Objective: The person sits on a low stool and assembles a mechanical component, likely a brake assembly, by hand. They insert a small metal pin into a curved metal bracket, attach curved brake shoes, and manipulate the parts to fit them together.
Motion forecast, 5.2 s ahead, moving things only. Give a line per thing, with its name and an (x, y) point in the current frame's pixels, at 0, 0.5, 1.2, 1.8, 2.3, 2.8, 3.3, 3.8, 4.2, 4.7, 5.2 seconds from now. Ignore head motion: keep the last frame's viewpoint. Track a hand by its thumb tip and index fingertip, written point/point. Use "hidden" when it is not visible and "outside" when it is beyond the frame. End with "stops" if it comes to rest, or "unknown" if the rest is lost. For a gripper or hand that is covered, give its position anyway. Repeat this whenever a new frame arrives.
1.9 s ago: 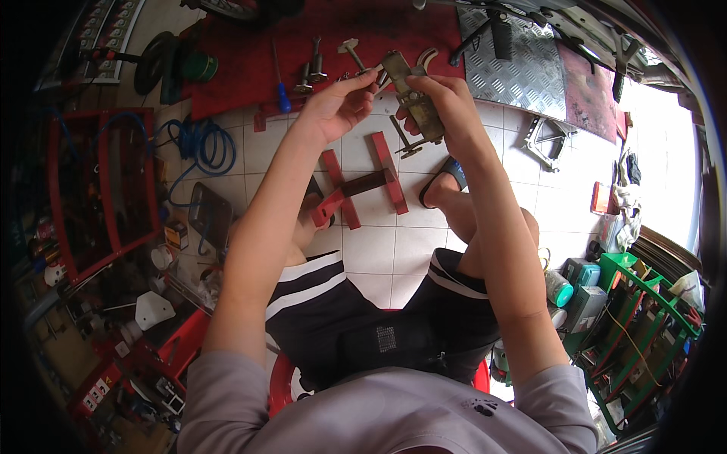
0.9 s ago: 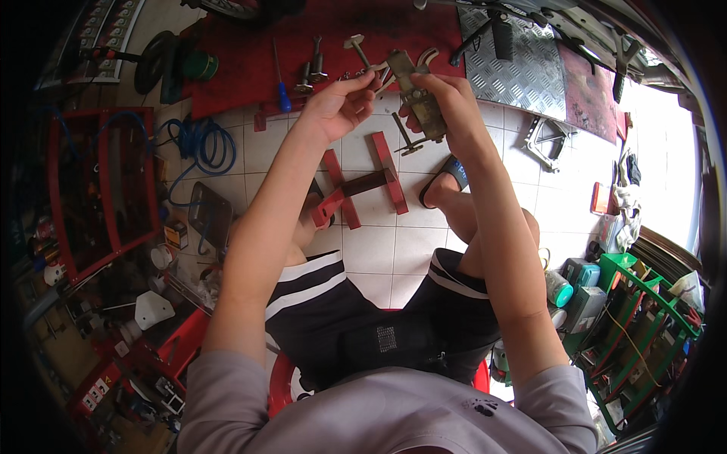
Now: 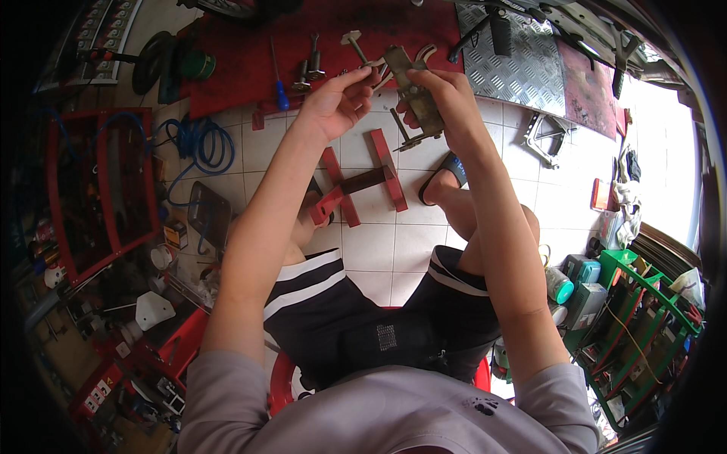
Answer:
brass-coloured metal bracket with curved arms: (413, 91) (415, 92) (413, 93) (413, 95) (414, 96) (413, 95) (411, 98) (411, 98) (391, 119) (435, 151) (424, 99)
metal T-handle bolt: (357, 47) (351, 53) (346, 57) (342, 56) (344, 57) (342, 56) (339, 59) (336, 64) (402, 69) (447, 78) (452, 82)
metal T-handle bolt: (404, 132) (408, 135) (410, 139) (410, 139) (411, 138) (411, 139) (410, 140) (412, 139) (428, 154) (443, 168) (441, 143)
left hand: (365, 70)/(369, 72) (354, 63)/(359, 68) (356, 58)/(359, 60) (352, 61)/(351, 57) (356, 62)/(358, 56) (355, 63)/(355, 59) (352, 60)/(355, 57) (342, 70)/(348, 69) (348, 97)/(347, 98) (432, 85)/(433, 73) (328, 46)/(331, 45)
right hand: (413, 73)/(404, 86) (413, 73)/(405, 89) (411, 77)/(403, 92) (410, 77)/(402, 93) (410, 76)/(404, 93) (410, 77)/(404, 93) (406, 80)/(402, 94) (406, 81)/(404, 98) (384, 117)/(400, 134) (388, 155)/(383, 146) (418, 87)/(417, 95)

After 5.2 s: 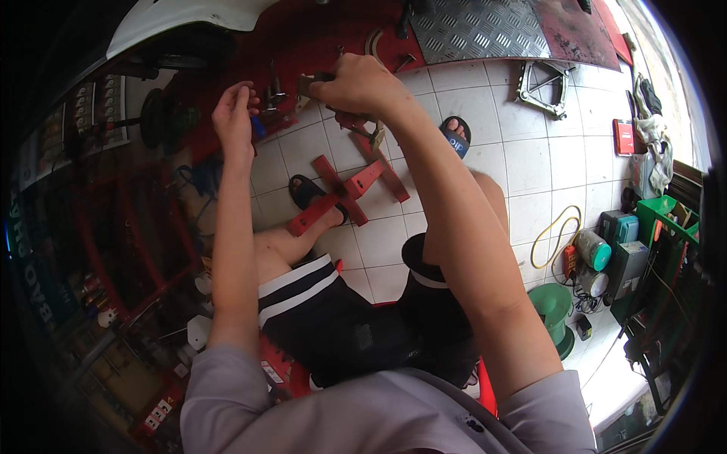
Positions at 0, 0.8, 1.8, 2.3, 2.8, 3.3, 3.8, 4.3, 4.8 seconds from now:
brass-coloured metal bracket with curved arms: (338, 100) (306, 102) (297, 95) stops
metal T-handle bolt: (374, 136) hidden (259, 113) (255, 112) stops
left hand: (252, 85)/(257, 81) (237, 123)/(263, 124) (258, 126)/(260, 112) (246, 124)/(261, 117) (251, 126)/(268, 122) (244, 124)/(264, 121) (244, 128)/(264, 124) (258, 135)/(262, 118) (263, 132)/(245, 110)
right hand: (324, 93)/(334, 98) (319, 81)/(297, 87) (301, 73)/(285, 70) (301, 72)/(287, 69) (298, 72)/(283, 69) stops

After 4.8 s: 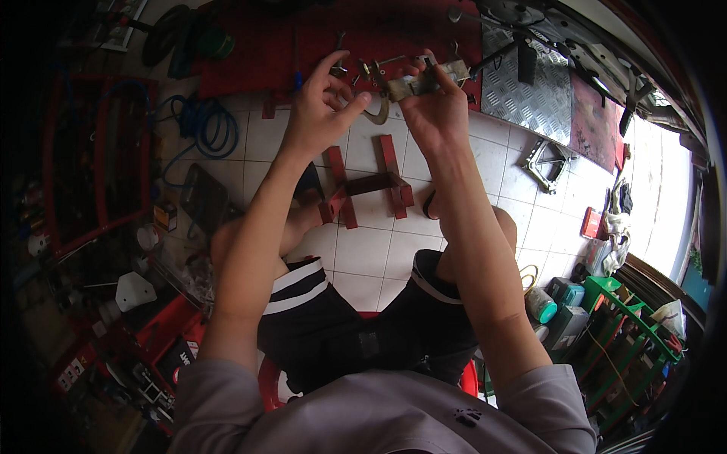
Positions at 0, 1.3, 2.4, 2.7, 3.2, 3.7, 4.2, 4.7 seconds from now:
brass-coloured metal bracket with curved arms: (423, 82) (417, 81) (420, 83) (419, 91) (410, 97) stops
metal T-handle bolt: (367, 73) (358, 75) (359, 101) (389, 129) (392, 146) (397, 148) stops
left hand: (369, 98)/(354, 65) (355, 72)/(353, 78) (351, 76)/(360, 75) (385, 106)/(379, 105) (390, 119)/(389, 120) (392, 125)/(393, 117) (390, 128)/(394, 121) (388, 132)/(389, 127)
right hand: (438, 65)/(429, 54) (430, 64)/(419, 51) (428, 63)/(412, 55) (415, 68)/(400, 74) (402, 71)/(393, 82) (405, 72)/(397, 86) stops

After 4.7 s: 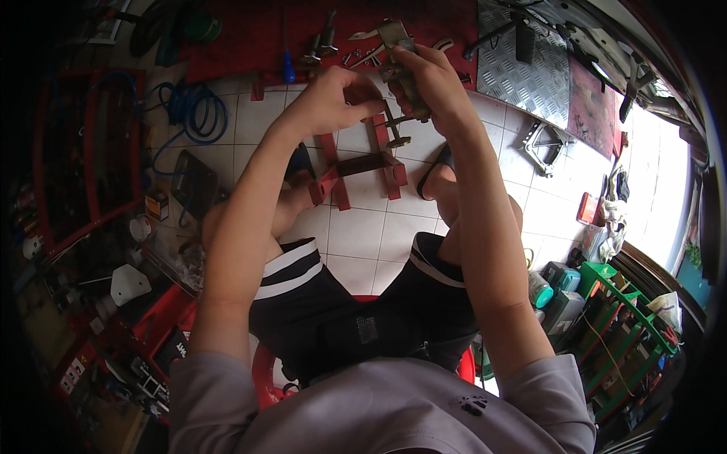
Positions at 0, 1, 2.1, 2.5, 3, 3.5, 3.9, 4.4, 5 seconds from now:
brass-coloured metal bracket with curved arms: (407, 74) (408, 72) (424, 65) stops
left hand: (380, 109)/(380, 104) (386, 106)/(389, 101) (401, 98)/(395, 92) (402, 93)/(402, 89) (398, 91)/(397, 91) (400, 97)/(397, 90) (402, 95)/(406, 89) stops
right hand: (397, 51)/(387, 65) (401, 49)/(390, 62) (423, 41)/(409, 54) stops

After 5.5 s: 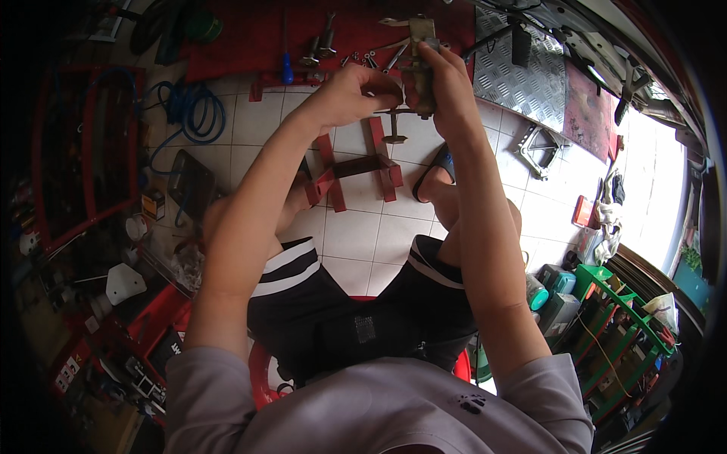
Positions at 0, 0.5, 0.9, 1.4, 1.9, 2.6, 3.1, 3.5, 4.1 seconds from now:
brass-coloured metal bracket with curved arms: (423, 69) (427, 69) (426, 69) (429, 69) (431, 67) (433, 68) (456, 73) (462, 70) (462, 71)
metal T-handle bolt: (394, 126) (396, 127) (396, 126) (398, 126) (398, 126) (398, 126) (390, 78) (395, 74) (393, 73)
left hand: (395, 105)/(398, 96) (396, 105)/(398, 98) (398, 103)/(398, 97) (402, 104)/(397, 99) (402, 103)/(402, 95) (405, 99)/(407, 93) (407, 88)/(397, 71) (394, 67)/(403, 92) (403, 71)/(395, 57)
right hand: (424, 44)/(409, 56) (427, 44)/(413, 56) (429, 43)/(414, 56) (431, 43)/(415, 55) (433, 43)/(416, 53) (433, 44)/(418, 50) (470, 50)/(462, 49) (478, 55)/(470, 53) (477, 53)/(470, 51)

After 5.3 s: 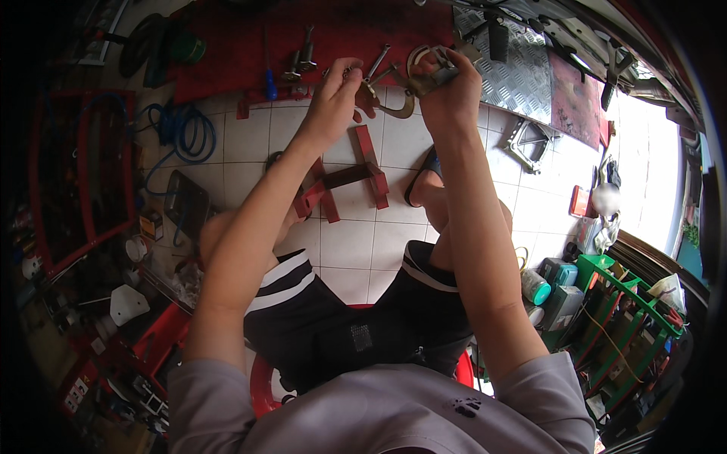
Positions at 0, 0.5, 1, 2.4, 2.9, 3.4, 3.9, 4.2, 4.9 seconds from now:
brass-coloured metal bracket with curved arms: (437, 73) (424, 70) (413, 71) (423, 68) stops
metal T-handle bolt: (368, 89) (376, 90) (370, 105) (381, 110) stops
left hand: (371, 77)/(364, 65) (382, 101)/(373, 94) (379, 116)/(374, 114) (388, 115)/(385, 110) (388, 114)/(386, 109) (391, 118)/(389, 113) (389, 113)/(388, 108) (391, 118)/(389, 113) (388, 118)/(383, 110)
right hand: (449, 53)/(443, 53) (428, 49)/(422, 50) (408, 52)/(404, 52) (417, 46)/(416, 48) stops

